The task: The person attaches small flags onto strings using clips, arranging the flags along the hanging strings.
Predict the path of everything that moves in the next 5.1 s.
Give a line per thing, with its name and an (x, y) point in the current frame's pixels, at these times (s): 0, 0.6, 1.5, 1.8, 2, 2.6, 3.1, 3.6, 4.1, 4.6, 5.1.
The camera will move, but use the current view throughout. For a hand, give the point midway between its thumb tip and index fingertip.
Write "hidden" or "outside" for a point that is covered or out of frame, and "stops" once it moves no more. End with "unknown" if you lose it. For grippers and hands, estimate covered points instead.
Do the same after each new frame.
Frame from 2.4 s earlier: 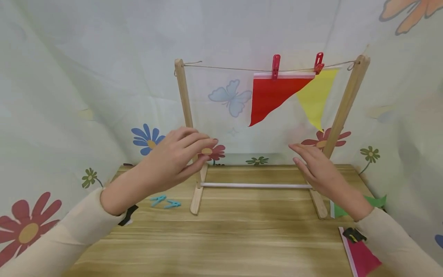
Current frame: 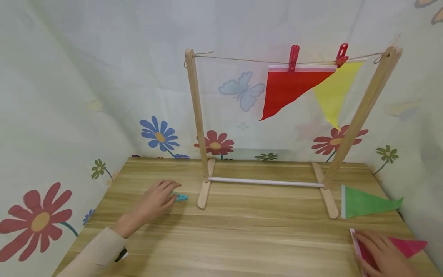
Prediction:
pink triangular flag: (388, 248) (388, 248) (397, 246) (392, 241) (393, 241) (382, 229) (371, 221) (358, 226) (343, 231) (338, 228) (329, 228)
right hand: (343, 242) (339, 251) (353, 257) (347, 245) (351, 249) (355, 244) (352, 231) (343, 227) (330, 233) (330, 232) (322, 227)

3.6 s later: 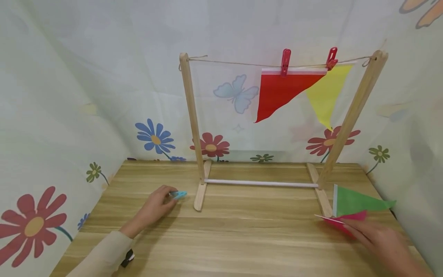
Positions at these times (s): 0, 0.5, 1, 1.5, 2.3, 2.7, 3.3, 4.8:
pink triangular flag: (344, 222) (334, 225) (333, 226) (327, 228) (301, 214) (288, 204) (276, 203) (269, 168)
light blue clip: (179, 195) (180, 193) (182, 198) (185, 199) (191, 194) (191, 191) (189, 185) (210, 144)
left hand: (175, 194) (176, 191) (177, 194) (180, 196) (186, 193) (186, 190) (184, 183) (201, 144)
right hand: (337, 226) (324, 233) (324, 231) (317, 227) (303, 213) (294, 205) (281, 197) (275, 161)

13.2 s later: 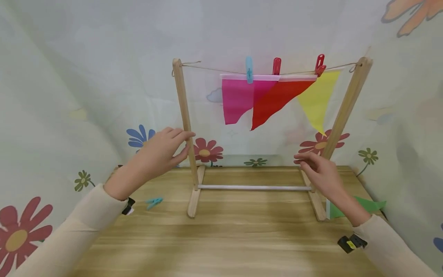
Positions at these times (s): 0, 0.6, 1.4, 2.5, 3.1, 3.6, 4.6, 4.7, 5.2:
green triangular flag: (359, 205) (359, 205) (359, 205) (351, 202) (346, 192) stops
left hand: (189, 143) (182, 158) (166, 175) (153, 202) stops
right hand: (291, 159) (297, 175) (313, 195) (322, 208) (325, 207) (327, 207) (325, 202) stops

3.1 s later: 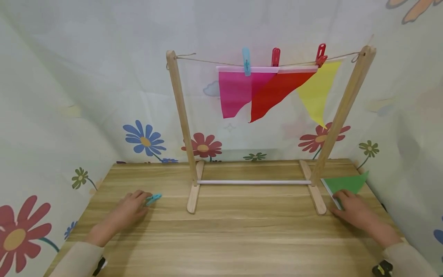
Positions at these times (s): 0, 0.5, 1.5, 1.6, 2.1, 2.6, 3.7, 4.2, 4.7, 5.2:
light blue clip: (154, 199) (154, 197) (155, 196) (155, 196) (155, 197) (155, 197) (154, 196) (152, 194) (150, 192) (149, 179)
left hand: (148, 200) (150, 200) (151, 198) (151, 197) (149, 198) (150, 196) (150, 195) (148, 195) (146, 192) (144, 179)
right hand: (325, 200) (327, 200) (325, 195) (325, 194) (324, 194) (324, 194) (325, 193) (324, 193) (327, 191) (334, 176)

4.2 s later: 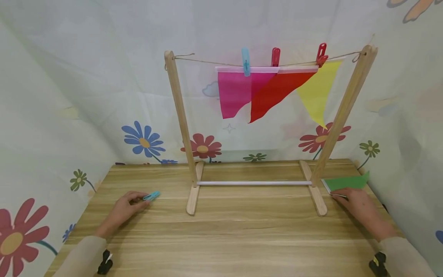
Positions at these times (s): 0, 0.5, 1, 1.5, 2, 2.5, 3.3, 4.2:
green triangular flag: (346, 183) (346, 183) (341, 184) (342, 190) (320, 190) (315, 190) (295, 185) (274, 178)
light blue clip: (152, 196) (150, 194) (149, 180) (160, 178) (165, 174) (173, 167) (185, 152) (197, 120)
left hand: (147, 196) (145, 193) (143, 180) (154, 179) (160, 175) (167, 170) (178, 152) (188, 122)
right hand: (324, 194) (328, 191) (335, 177) (325, 175) (314, 179) (308, 177) (287, 174) (265, 168)

